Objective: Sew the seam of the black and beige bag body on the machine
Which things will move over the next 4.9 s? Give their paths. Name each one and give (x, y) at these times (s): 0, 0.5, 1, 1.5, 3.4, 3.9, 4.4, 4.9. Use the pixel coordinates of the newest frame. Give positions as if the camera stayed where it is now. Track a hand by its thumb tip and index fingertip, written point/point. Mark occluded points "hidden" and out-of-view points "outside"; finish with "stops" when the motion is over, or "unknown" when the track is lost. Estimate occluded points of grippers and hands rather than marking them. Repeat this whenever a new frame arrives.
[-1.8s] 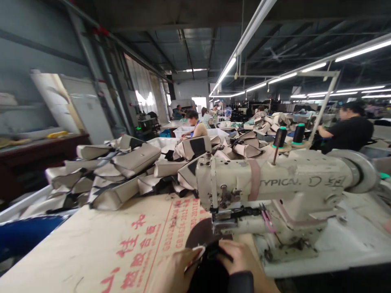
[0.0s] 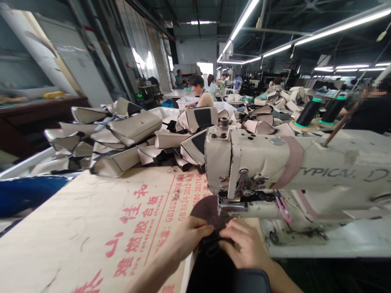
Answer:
black and beige bag body: (215, 267) (215, 274) (213, 273) (221, 263) (198, 238) (162, 252) (167, 245) (161, 241)
left hand: (217, 226)/(203, 240) (205, 238)/(207, 248) (203, 239)/(206, 240) (210, 238)/(221, 228) unknown
right hand: (221, 240)/(221, 242) (226, 241)/(218, 241) (231, 237)/(223, 237) (232, 233)/(224, 231) (222, 210)/(212, 214) (222, 212)/(213, 216) unknown

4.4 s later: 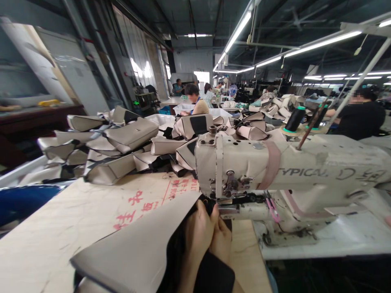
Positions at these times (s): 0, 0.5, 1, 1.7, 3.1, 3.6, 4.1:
black and beige bag body: (160, 248) (155, 244) (156, 245) (154, 246) (156, 247) (153, 246) (155, 239)
left hand: (213, 206)/(206, 210) (208, 204)/(203, 213) (208, 201)/(205, 208) (208, 202)/(206, 206) (207, 200)/(200, 208) (209, 202)/(200, 211) (207, 197)/(205, 198)

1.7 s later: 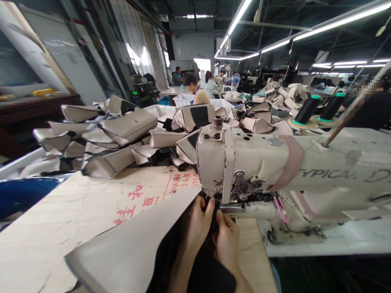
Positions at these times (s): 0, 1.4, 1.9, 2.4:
black and beige bag body: (153, 248) (156, 249) (152, 249) (154, 240)
left hand: (211, 200)/(208, 204) (210, 198)/(203, 206) (212, 199)/(203, 209) (210, 193)/(208, 195)
right hand: (217, 209)/(211, 215) (354, 224)/(360, 208) (351, 234)/(353, 216) (350, 226)/(356, 208)

